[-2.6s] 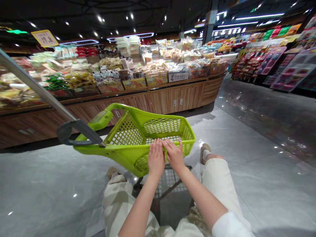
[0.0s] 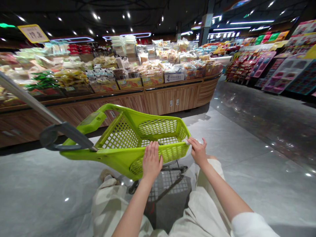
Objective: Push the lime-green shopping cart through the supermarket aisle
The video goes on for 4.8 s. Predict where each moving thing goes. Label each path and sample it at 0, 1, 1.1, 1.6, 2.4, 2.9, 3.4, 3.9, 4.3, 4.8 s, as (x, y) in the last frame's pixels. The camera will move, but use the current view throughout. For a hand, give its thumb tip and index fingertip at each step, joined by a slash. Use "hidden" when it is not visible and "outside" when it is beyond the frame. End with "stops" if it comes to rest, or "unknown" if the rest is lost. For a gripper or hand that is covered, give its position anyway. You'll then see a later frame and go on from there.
lime-green shopping cart: (137, 138) (142, 131) (143, 130) stops
small white wipe: (186, 141) (157, 159) (168, 146) (163, 147) (156, 152) (162, 147) (169, 142) (172, 138) (164, 146) (158, 150)
left hand: (160, 155)/(158, 142) (153, 158)/(155, 151) (152, 163)/(153, 155) (149, 171)/(150, 156) (155, 168)/(154, 154) (157, 167)/(154, 154) (157, 167)/(155, 154) (155, 169)/(154, 155) (152, 171)/(153, 156) (153, 171)/(153, 156)
right hand: (193, 148)/(184, 140) (171, 162)/(160, 158) (180, 150)/(169, 146) (174, 153)/(164, 146) (169, 158)/(158, 150) (170, 155)/(162, 146) (176, 150)/(168, 141) (181, 146)/(173, 138) (178, 151)/(166, 146) (172, 157)/(160, 151)

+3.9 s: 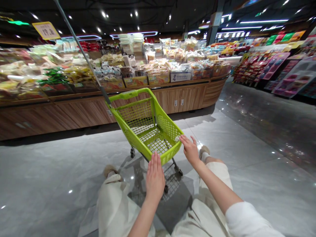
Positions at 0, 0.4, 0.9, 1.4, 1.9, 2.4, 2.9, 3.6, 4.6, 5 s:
small white wipe: (178, 138) (169, 146) (163, 150) (159, 152) (158, 153) (159, 154) (168, 148) (178, 139) (171, 146) (159, 155)
right hand: (187, 146)/(178, 138) (183, 152)/(171, 146) (177, 157)/(165, 151) (174, 161)/(162, 153) (171, 165)/(159, 156) (168, 166)/(159, 155) (175, 158)/(167, 148) (187, 146)/(176, 139) (182, 153)/(170, 146) (167, 167)/(158, 156)

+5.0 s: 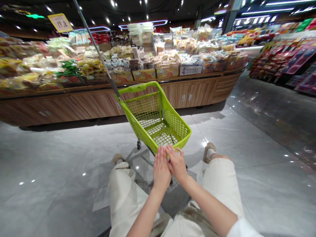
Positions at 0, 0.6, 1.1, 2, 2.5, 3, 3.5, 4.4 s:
small white wipe: (165, 147) (165, 147) (166, 146) (185, 131) (178, 137) (169, 144) (167, 144) (186, 135)
right hand: (172, 159)/(164, 148) (173, 159)/(164, 149) (175, 158)/(166, 147) (195, 138)/(186, 131) (192, 143)/(180, 136) (185, 149)/(173, 143) (181, 151)/(169, 144) (199, 136)/(189, 133)

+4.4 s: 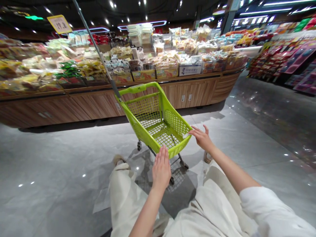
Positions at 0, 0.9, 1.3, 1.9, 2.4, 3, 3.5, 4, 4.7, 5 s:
lime-green shopping cart: (157, 121) (162, 123) (171, 121) (184, 121) stops
small white wipe: (186, 136) (160, 139) (158, 143) (169, 143) (167, 144) (168, 144) (169, 144) (170, 143) (172, 143) (189, 134)
left hand: (167, 161)/(168, 148) (150, 156)/(152, 146) (161, 156)/(159, 144) (168, 155)/(166, 143) (170, 157)/(168, 145) (170, 158)/(169, 145) (171, 158)/(169, 145) (173, 158)/(170, 145) (170, 159)/(170, 146) (174, 159)/(172, 146)
right hand: (199, 136)/(189, 133) (172, 139)/(164, 137) (167, 149)/(158, 144) (180, 149)/(169, 141) (178, 153)/(167, 144) (178, 152)/(168, 145) (179, 152)/(168, 145) (179, 152)/(169, 145) (187, 147)/(176, 142) (195, 142)/(187, 134)

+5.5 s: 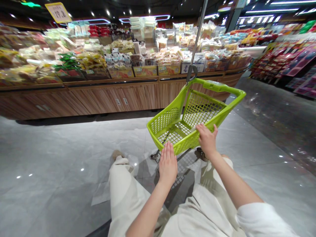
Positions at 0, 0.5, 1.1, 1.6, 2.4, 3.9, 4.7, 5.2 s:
small white wipe: (196, 128) (200, 124) (196, 127) (197, 125) (170, 142) (172, 144) (198, 128) (197, 127)
right hand: (202, 136)/(194, 127) (207, 132)/(199, 123) (203, 135)/(195, 127) (206, 133)/(198, 125) (181, 150)/(170, 143) (187, 150)/(175, 143) (205, 135)/(197, 126) (208, 133)/(199, 124)

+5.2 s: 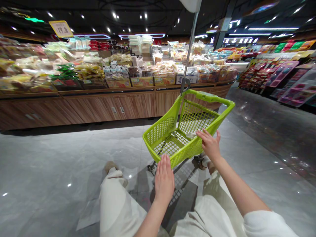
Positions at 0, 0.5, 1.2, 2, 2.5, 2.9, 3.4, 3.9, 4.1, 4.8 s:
lime-green shopping cart: (181, 129) (181, 129) (182, 128) (182, 129) (175, 129) (169, 132) (170, 134) stops
small white wipe: (192, 135) (190, 135) (182, 144) (187, 137) (184, 133) (179, 133) (188, 130) (199, 120) (189, 133) (203, 115)
left hand: (170, 169)/(169, 155) (170, 170)/(169, 155) (173, 171)/(170, 156) (171, 170)/(168, 156) (154, 167)/(153, 155) (179, 154)/(178, 138) (182, 155)/(181, 140) stops
right hand: (203, 141)/(194, 132) (202, 144)/(193, 134) (190, 155)/(181, 144) (200, 145)/(190, 137) (193, 142)/(185, 133) (195, 139)/(184, 133) (201, 136)/(190, 129) (209, 128)/(201, 122) (199, 138)/(190, 130) (211, 128)/(204, 119)

